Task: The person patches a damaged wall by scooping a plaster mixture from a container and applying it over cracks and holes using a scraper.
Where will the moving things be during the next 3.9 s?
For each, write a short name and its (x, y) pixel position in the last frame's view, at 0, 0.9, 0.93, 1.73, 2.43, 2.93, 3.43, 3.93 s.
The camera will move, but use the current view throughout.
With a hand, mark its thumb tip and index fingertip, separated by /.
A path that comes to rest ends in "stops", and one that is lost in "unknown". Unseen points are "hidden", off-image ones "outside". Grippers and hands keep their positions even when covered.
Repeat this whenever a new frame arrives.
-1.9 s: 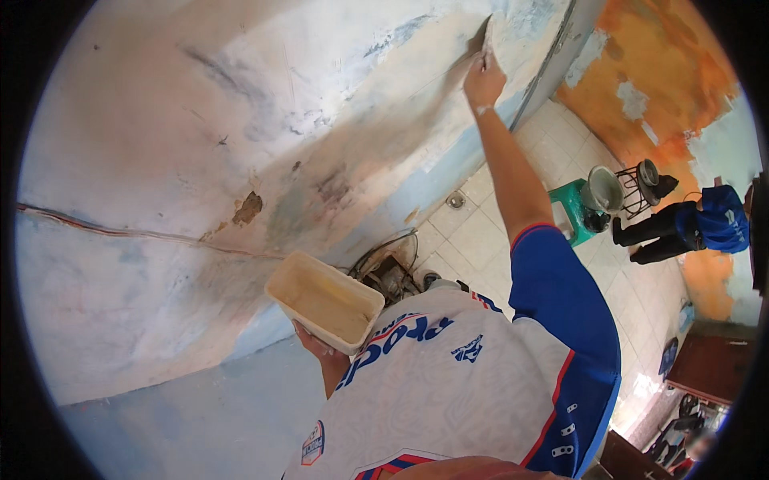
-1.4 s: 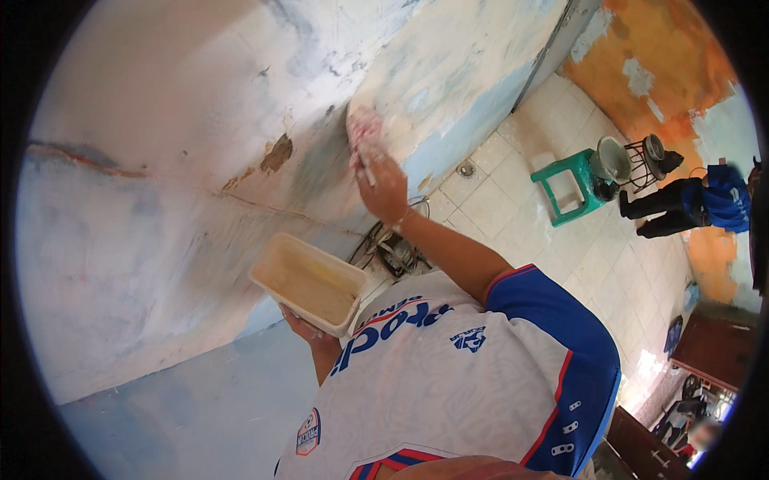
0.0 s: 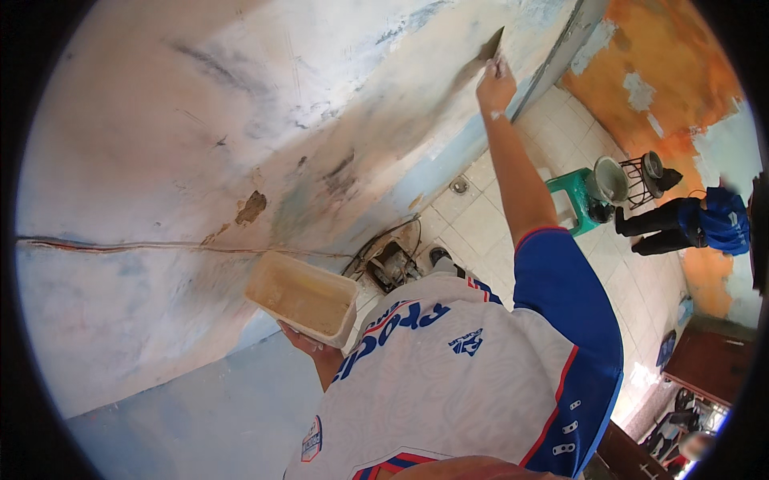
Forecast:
red plaster-covered scraper: (494, 48) (329, 212) (328, 214) (336, 221) (356, 162) (356, 171) (371, 170) (380, 155)
right hand: (494, 63)/(500, 55) (338, 241)/(339, 224) (342, 242)/(343, 224) (344, 248)/(344, 231) (339, 199)/(342, 187) (342, 209)/(344, 199) (353, 210)/(356, 199) (365, 190)/(373, 176)

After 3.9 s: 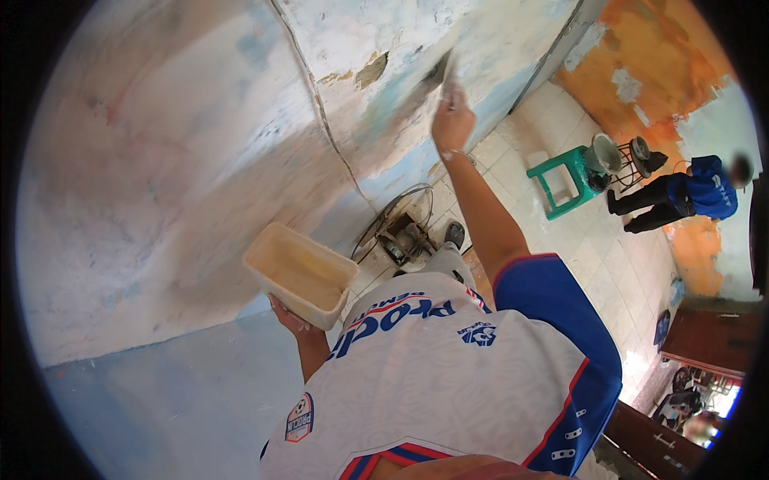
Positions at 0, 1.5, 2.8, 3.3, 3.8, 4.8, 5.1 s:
red plaster-covered scraper: (451, 74) (391, 153) (427, 109) (415, 152) (365, 189) (370, 167) (378, 149)
left hand: (272, 295)/(281, 270) (278, 296)/(286, 272) (280, 301)/(290, 278) (285, 302)/(293, 279) (281, 303)/(289, 280) stops
right hand: (436, 102)/(440, 93) (399, 176)/(397, 161) (418, 141)/(421, 132) (416, 173)/(420, 170) (376, 206)/(381, 201) (369, 186)/(378, 186) (366, 170)/(373, 171)

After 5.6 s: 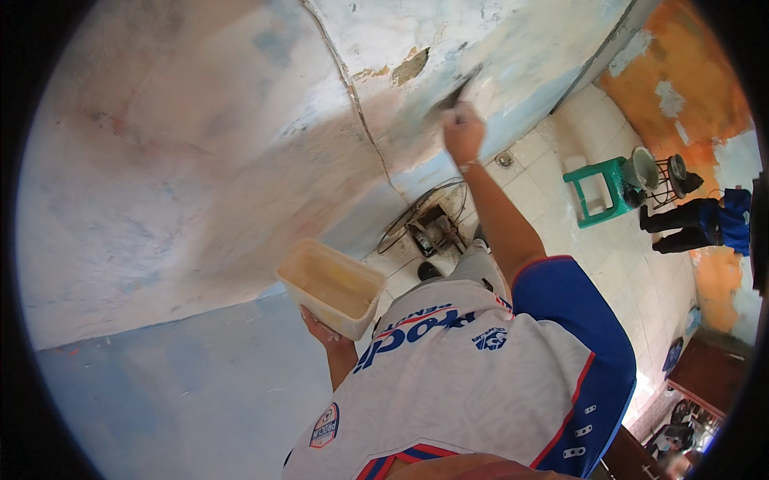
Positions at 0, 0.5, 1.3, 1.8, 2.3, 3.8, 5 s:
red plaster-covered scraper: (460, 91) (464, 86) (385, 192) (380, 142) (386, 125) (552, 111) (568, 190)
right hand: (440, 121)/(448, 125) (447, 115)/(455, 123) (389, 192)/(395, 189) (373, 172)/(384, 172) (380, 150)/(389, 151) (582, 101)/(574, 80) (576, 182)/(565, 170)

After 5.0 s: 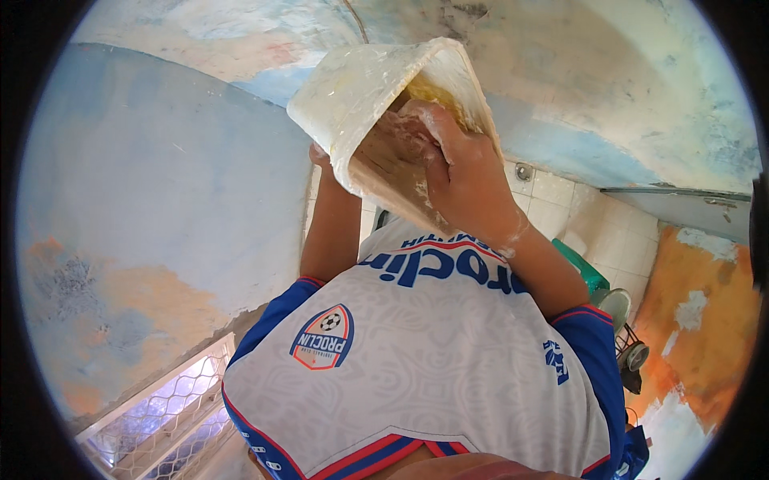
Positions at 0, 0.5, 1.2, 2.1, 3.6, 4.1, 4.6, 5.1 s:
white rectangular plastic tub: hidden hidden hidden hidden (380, 117) (325, 116) (289, 110) (279, 103)
red plaster-covered scraper: (402, 134) (400, 137) (403, 127) (394, 142) (491, 97) (486, 101) (501, 65) (393, 46)
right hand: (433, 147)/(412, 110) (429, 154)/(413, 117) (421, 149)/(410, 107) (416, 160)/(408, 124) (520, 115)/(525, 84) (501, 116)/(504, 95) (491, 75)/(502, 71) (390, 71)/(400, 64)

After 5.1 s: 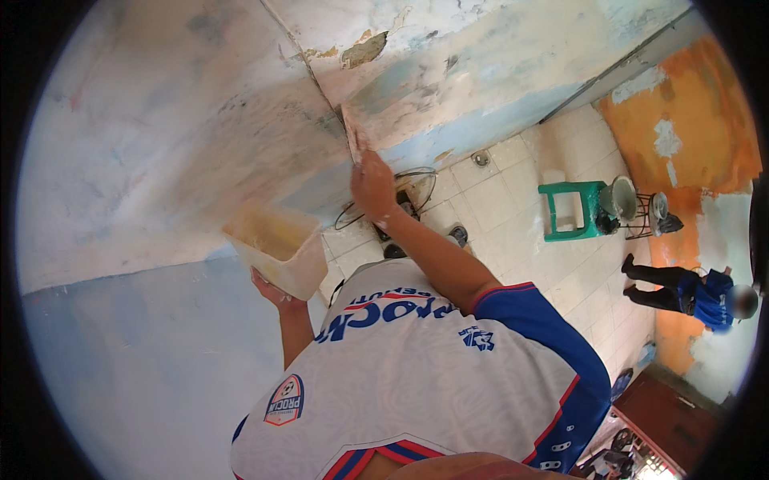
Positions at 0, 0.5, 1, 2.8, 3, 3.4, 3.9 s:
white rectangular plastic tub: (276, 247) (283, 248) (283, 237) (303, 249) (309, 244) (297, 247) (262, 258)
red plaster-covered scraper: (352, 132) (370, 154) (378, 156) (457, 70) (330, 149) (449, 64) (493, 79)
left hand: (253, 266)/(263, 239) (260, 265)/(268, 239) (257, 255)/(267, 230) (279, 271)/(286, 245) (282, 264)/(290, 239) (270, 264)/(279, 239) (236, 269)/(250, 247)
right hand: (366, 156)/(369, 145) (384, 163)/(389, 139) (386, 152)/(390, 130) (439, 104)/(439, 98) (359, 169)/(357, 165) (428, 89)/(428, 84) (480, 99)/(480, 95)

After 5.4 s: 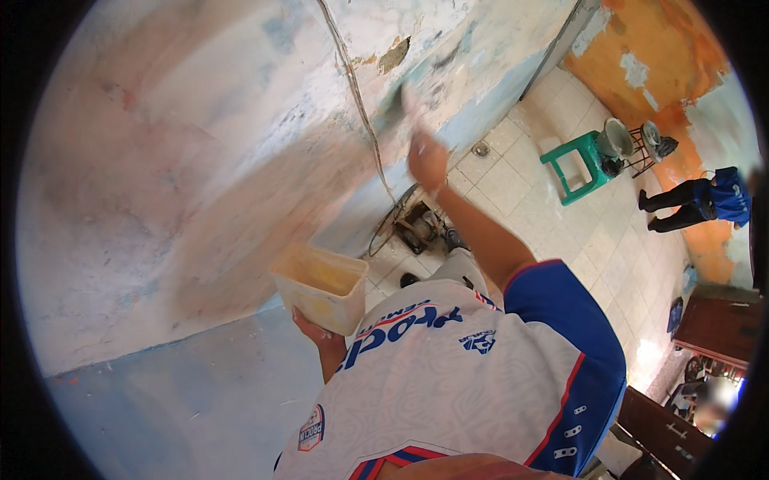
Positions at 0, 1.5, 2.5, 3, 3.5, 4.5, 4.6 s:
red plaster-covered scraper: (412, 108) (418, 145) (380, 155) (402, 115) (433, 97) (459, 105) (434, 93)
right hand: (419, 137)/(414, 133) (425, 162)/(424, 151) (382, 176)/(383, 158) (392, 143)/(398, 127) (424, 120)/(430, 114) (449, 118)/(454, 118) (422, 117)/(426, 109)

